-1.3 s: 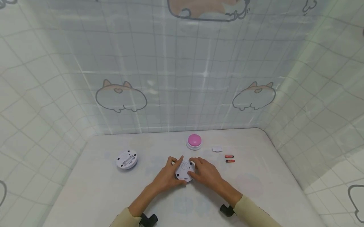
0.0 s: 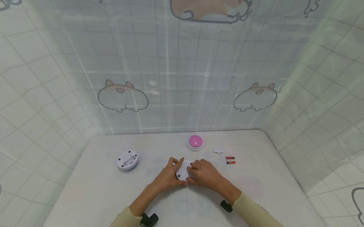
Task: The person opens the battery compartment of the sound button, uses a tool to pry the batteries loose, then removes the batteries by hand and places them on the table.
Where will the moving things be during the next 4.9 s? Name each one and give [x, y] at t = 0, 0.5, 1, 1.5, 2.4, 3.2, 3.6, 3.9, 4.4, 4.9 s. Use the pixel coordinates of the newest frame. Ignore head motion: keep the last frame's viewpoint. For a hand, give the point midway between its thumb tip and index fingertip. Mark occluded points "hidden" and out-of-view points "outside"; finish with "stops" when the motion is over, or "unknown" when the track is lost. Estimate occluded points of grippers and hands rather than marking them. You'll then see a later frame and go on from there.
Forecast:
white battery cover: [184, 177] [184, 176] [184, 175] [185, 176] [184, 176] [184, 174] [192, 172] [206, 168] [213, 160] [214, 157]
right hand: [182, 176] [182, 176] [182, 177] [183, 178] [182, 180] [182, 181] [186, 174] [199, 169] [212, 165] [212, 163]

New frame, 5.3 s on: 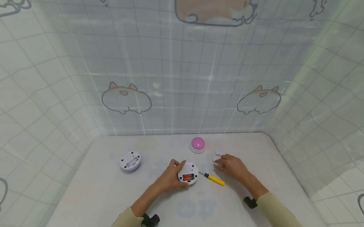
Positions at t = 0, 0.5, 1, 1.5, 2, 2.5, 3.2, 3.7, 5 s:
yellow-handled screwdriver: [212, 178] [212, 178] [212, 177] [212, 175] [213, 171] [211, 174] [208, 174] [205, 175] [200, 174]
right hand: [211, 168] [207, 178] [207, 183] [210, 179] [209, 174] [206, 178] [202, 178] [199, 179] [196, 179]

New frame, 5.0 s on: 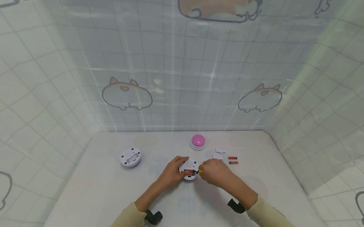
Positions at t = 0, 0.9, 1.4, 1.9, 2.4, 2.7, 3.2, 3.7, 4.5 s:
yellow-handled screwdriver: [201, 172] [211, 168] [209, 169] [211, 167] [211, 170] [210, 171] [208, 172] [201, 171] [210, 171]
right hand: [197, 176] [203, 173] [201, 173] [203, 171] [203, 175] [202, 175] [201, 176] [200, 177] [203, 176]

